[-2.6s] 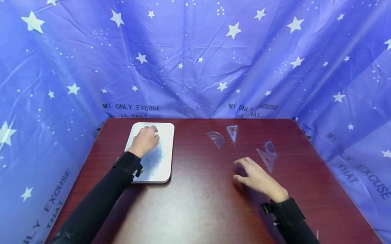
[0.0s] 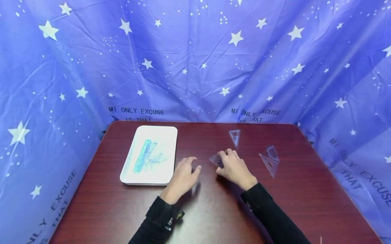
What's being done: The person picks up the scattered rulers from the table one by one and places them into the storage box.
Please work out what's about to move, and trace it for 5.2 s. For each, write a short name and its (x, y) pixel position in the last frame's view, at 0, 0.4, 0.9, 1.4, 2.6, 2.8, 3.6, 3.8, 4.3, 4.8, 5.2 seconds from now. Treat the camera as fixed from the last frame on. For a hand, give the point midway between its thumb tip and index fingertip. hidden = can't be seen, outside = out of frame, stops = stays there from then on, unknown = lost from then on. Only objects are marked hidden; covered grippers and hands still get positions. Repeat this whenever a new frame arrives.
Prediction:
large clear protractor: (216, 160) (213, 158) (207, 158) (199, 156) (155, 150) stops
clear triangle ruler: (269, 164) (269, 164) (269, 164) (269, 164) (269, 164) (269, 164) (266, 161) (266, 160) (259, 163) (255, 165) (254, 166)
small blue protractor: (272, 152) (272, 152) (272, 152) (272, 152) (272, 152) (272, 152) (272, 152) (272, 152) (267, 153) (259, 156) (257, 156)
left hand: (201, 163) (210, 162) (210, 160) (197, 153) (152, 147) (151, 148) (161, 146) (166, 145) (178, 154) (185, 158) (189, 161)
right hand: (222, 163) (218, 159) (211, 159) (219, 158) (253, 174) (253, 176) (270, 167) (272, 164) (265, 167) (260, 168) (260, 169)

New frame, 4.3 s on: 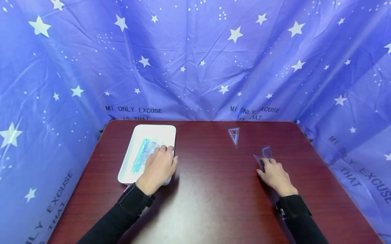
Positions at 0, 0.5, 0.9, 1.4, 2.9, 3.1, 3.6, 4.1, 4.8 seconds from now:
clear triangle ruler: (259, 161) (255, 164) (253, 165) (253, 168) (252, 174) (252, 175) (232, 186) (225, 190) (229, 192)
small blue protractor: (266, 152) (259, 154) (256, 155) stops
left hand: (177, 154) (184, 158) (187, 161) (189, 162) (198, 165) (202, 168) (222, 184) (221, 189) (225, 190)
right hand: (264, 165) (260, 167) (259, 168) (260, 170) (260, 179) (260, 180) (240, 190) (229, 195) (234, 197)

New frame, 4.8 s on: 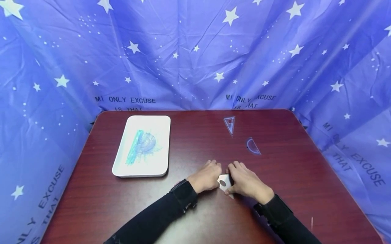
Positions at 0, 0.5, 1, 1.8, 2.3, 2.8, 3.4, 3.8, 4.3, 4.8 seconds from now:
clear triangle ruler: (225, 183) (222, 175) (215, 162) (153, 143) (153, 144) hidden hidden hidden hidden hidden
small blue protractor: (253, 146) (253, 146) (253, 146) (253, 146) (253, 146) (251, 144) (250, 144) (243, 151) (219, 149) (210, 151)
left hand: (221, 180) (220, 174) (208, 162) (151, 139) (149, 146) (160, 138) (183, 144) (198, 146) (210, 149) (210, 151)
right hand: (230, 187) (229, 178) (230, 169) (251, 159) (258, 150) (253, 150) (254, 150) (249, 155) (224, 151) (213, 152)

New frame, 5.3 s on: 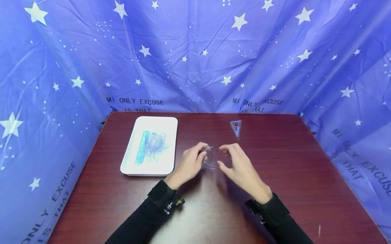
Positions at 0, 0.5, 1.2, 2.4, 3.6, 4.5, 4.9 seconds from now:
small blue protractor: (210, 157) (178, 143) (155, 141) hidden hidden hidden hidden
small blue triangle ruler: (236, 127) (236, 127) (236, 127) (235, 127) (234, 130) (219, 142) (208, 156)
left hand: (210, 150) (180, 141) (156, 141) (172, 140) (195, 156) (196, 152) (204, 154)
right hand: (224, 155) (244, 159) (260, 159) (240, 131) (240, 130) (223, 137) (213, 149)

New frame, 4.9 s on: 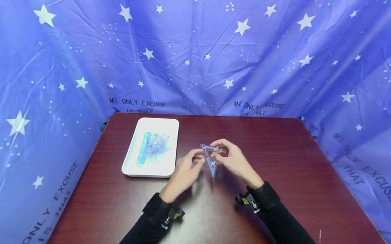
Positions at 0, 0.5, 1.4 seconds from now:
small blue triangle ruler: (210, 158) (208, 160) (162, 143)
left hand: (206, 156) (206, 159) (162, 139)
right hand: (215, 152) (213, 155) (235, 163)

